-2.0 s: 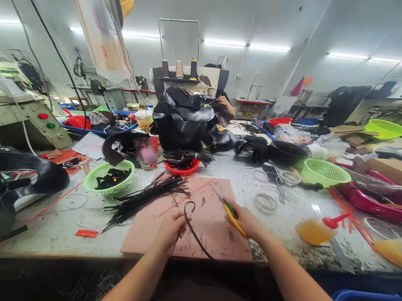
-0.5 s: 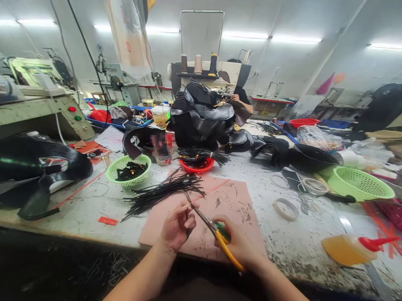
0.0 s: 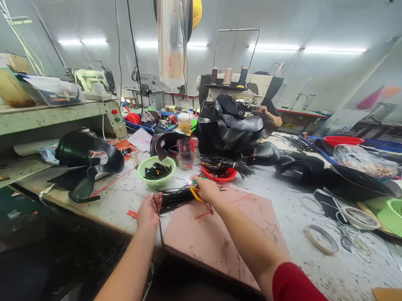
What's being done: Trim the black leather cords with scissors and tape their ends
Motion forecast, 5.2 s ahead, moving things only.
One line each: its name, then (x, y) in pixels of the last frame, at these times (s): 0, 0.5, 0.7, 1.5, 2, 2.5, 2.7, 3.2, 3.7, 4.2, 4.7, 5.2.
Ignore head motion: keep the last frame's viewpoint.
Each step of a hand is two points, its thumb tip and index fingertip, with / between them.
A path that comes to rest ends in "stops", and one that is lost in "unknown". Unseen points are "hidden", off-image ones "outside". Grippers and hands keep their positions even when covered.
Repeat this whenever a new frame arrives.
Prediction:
yellow and green handled scissors: (193, 191) (213, 211) (224, 209) (305, 232) stops
black leather cord: (158, 213) (201, 215) (203, 225) (236, 224) (252, 222) (262, 230) (262, 230) (268, 233) (277, 234) (284, 239) (292, 247) (295, 254)
roll of masking tape: (321, 239) (321, 239) (321, 239) (312, 229) (307, 223) (312, 257) (326, 283) (330, 277) (317, 266) (319, 275) (320, 273) (323, 278)
left hand: (156, 194)/(154, 195) (205, 211)/(207, 214) (213, 219)/(215, 214) (251, 212)/(247, 214) (271, 223)/(262, 221) (295, 253)/(290, 251) (288, 253)/(283, 254) (272, 242)/(274, 257) (278, 248)/(275, 264) (285, 258)/(286, 268) (292, 254)/(278, 261) (295, 261)/(283, 263)
right hand: (200, 189)/(193, 178) (202, 214)/(203, 195) (213, 211)/(215, 195) (301, 218)/(301, 218) (311, 215)/(308, 219) (297, 249)/(300, 253) (290, 255)/(293, 253) (295, 255)/(296, 260) (286, 247)/(288, 252) (284, 247)/(283, 250) (287, 254)/(284, 252) (290, 257)/(291, 261)

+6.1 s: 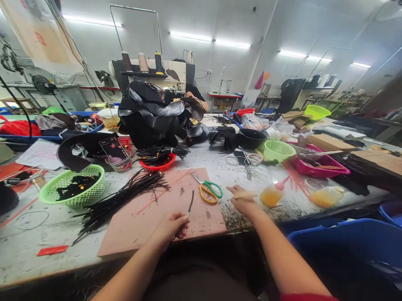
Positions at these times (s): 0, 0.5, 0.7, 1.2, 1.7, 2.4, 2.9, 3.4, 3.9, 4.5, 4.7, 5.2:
yellow and green handled scissors: (207, 189) (206, 190) (206, 191) (243, 255) outside outside (212, 230) (190, 167) (189, 165) (192, 170) (192, 171) (202, 173)
black leather cord: (190, 208) (191, 208) (192, 207) (208, 210) (244, 238) (253, 260) (206, 238) (161, 201) (165, 197) (168, 199) (168, 200) (164, 198)
roll of masking tape: (244, 196) (252, 204) stops
left hand: (193, 218)/(187, 224) (191, 217)/(189, 220) (190, 217)/(189, 220) (203, 219)/(202, 223) (246, 244)/(243, 246) (256, 265)/(251, 263) (210, 241)/(205, 241) (132, 226)/(133, 228) (140, 220)/(141, 224) (135, 229)/(139, 231) (135, 228)/(138, 230) (145, 218)/(144, 221)
right hand: (231, 198)/(227, 195) (216, 198)/(213, 187) (215, 200)/(212, 185) (238, 264)/(228, 246) outside/(258, 288) outside/(272, 286) (211, 237)/(205, 219) (196, 172)/(193, 162) (195, 170)/(191, 162) (196, 172)/(195, 166) (196, 172)/(195, 166) (203, 174)/(206, 171)

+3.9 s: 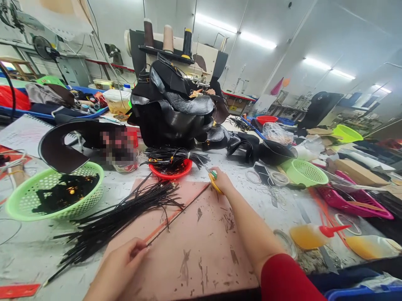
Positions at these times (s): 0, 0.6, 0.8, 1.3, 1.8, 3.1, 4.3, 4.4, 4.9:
yellow and green handled scissors: (213, 178) (214, 183) (214, 185) (226, 190) (235, 195) stops
black leather cord: (178, 214) (182, 218) (181, 219) (182, 222) (210, 230) (253, 257) (246, 259) (246, 258) (242, 256)
roll of masking tape: (286, 243) (286, 243) (286, 243) (286, 243) (284, 243) (259, 280) (284, 299) (283, 297) (281, 294)
left hand: (146, 249)/(146, 253) (139, 262)/(143, 265) (139, 261)/(142, 264) (156, 255)/(154, 256) (204, 253)/(197, 247) (256, 288)/(249, 283) (246, 285)/(235, 274) (246, 285)/(235, 274) (242, 283)/(241, 279)
right hand: (214, 182)/(209, 171) (214, 185)/(213, 176) (214, 184)/(212, 176) (224, 189)/(226, 184) (269, 221)/(277, 233) (258, 266)/(240, 252) (247, 283)/(246, 277) (246, 283)/(245, 277) (245, 276)/(244, 273)

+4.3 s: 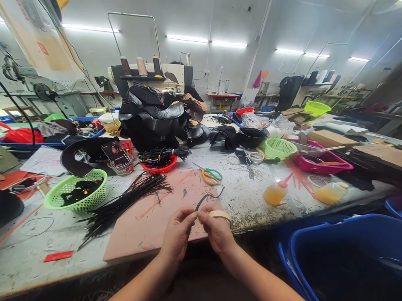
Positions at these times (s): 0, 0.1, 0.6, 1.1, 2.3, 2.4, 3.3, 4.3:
black leather cord: (201, 202) (201, 202) (200, 202) (202, 206) (204, 205) (205, 205) (205, 212) (184, 197)
roll of masking tape: (220, 217) (220, 216) (222, 216) (223, 214) (226, 222) (227, 224) (226, 218) (245, 196)
left hand: (197, 213)/(194, 212) (197, 213)/(194, 212) (197, 215)/(198, 214) (200, 214)/(192, 214) (199, 218)/(196, 224) (199, 219)/(197, 224) (203, 220)/(200, 224) (183, 207)/(180, 208)
right hand: (199, 213)/(204, 215) (199, 213)/(204, 215) (200, 212)/(205, 214) (198, 215)/(196, 213) (200, 217)/(194, 220) (200, 217)/(194, 220) (200, 219)/(197, 222) (212, 180)/(210, 171)

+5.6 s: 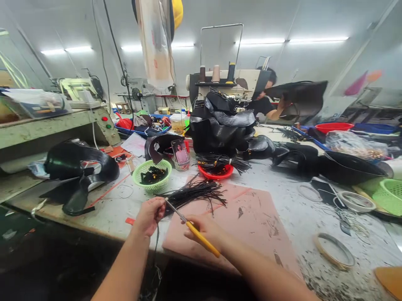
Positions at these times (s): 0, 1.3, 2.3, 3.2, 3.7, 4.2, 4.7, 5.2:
yellow and green handled scissors: (192, 228) (262, 236) outside stops
black leather cord: (158, 226) (227, 238) (302, 246) (300, 243) (309, 244) (321, 249) (329, 259) (341, 263)
roll of masking tape: (334, 250) (334, 250) (317, 250) (394, 300) (373, 282) (384, 291) outside outside
left hand: (168, 202)/(165, 203) (219, 255)/(214, 255) (316, 260)/(307, 256) (303, 253)/(299, 246) (313, 262)/(305, 244) (322, 260)/(309, 258) (331, 269)/(319, 268) (347, 283)/(323, 274)
right hand: (186, 235)/(183, 229) (241, 220)/(242, 203) (305, 245)/(308, 247) (330, 261)/(332, 261) (319, 248)/(321, 250) (320, 258)/(313, 250) (328, 266)/(318, 257) (336, 270)/(337, 280)

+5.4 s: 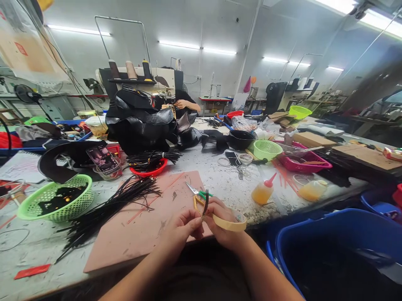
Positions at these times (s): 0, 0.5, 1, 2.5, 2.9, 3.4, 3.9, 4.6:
yellow and green handled scissors: (197, 195) (197, 195) (196, 201) outside hidden hidden (141, 178) (158, 168)
black leather cord: (205, 207) (188, 208) (186, 209) (239, 255) (248, 268) (209, 217) (143, 206) (157, 202)
roll of masking tape: (230, 222) (241, 196) (240, 201) stops
left hand: (205, 218)/(201, 225) (189, 216)/(185, 218) (184, 213)/(183, 214) (245, 255)/(238, 256) (254, 270)/(243, 263) unknown
right hand: (205, 217)/(203, 220) (230, 200)/(229, 196) (211, 209)/(207, 195) outside (253, 270)/(253, 247) (237, 202)/(231, 189) (184, 181)/(184, 172) (188, 173)/(186, 167)

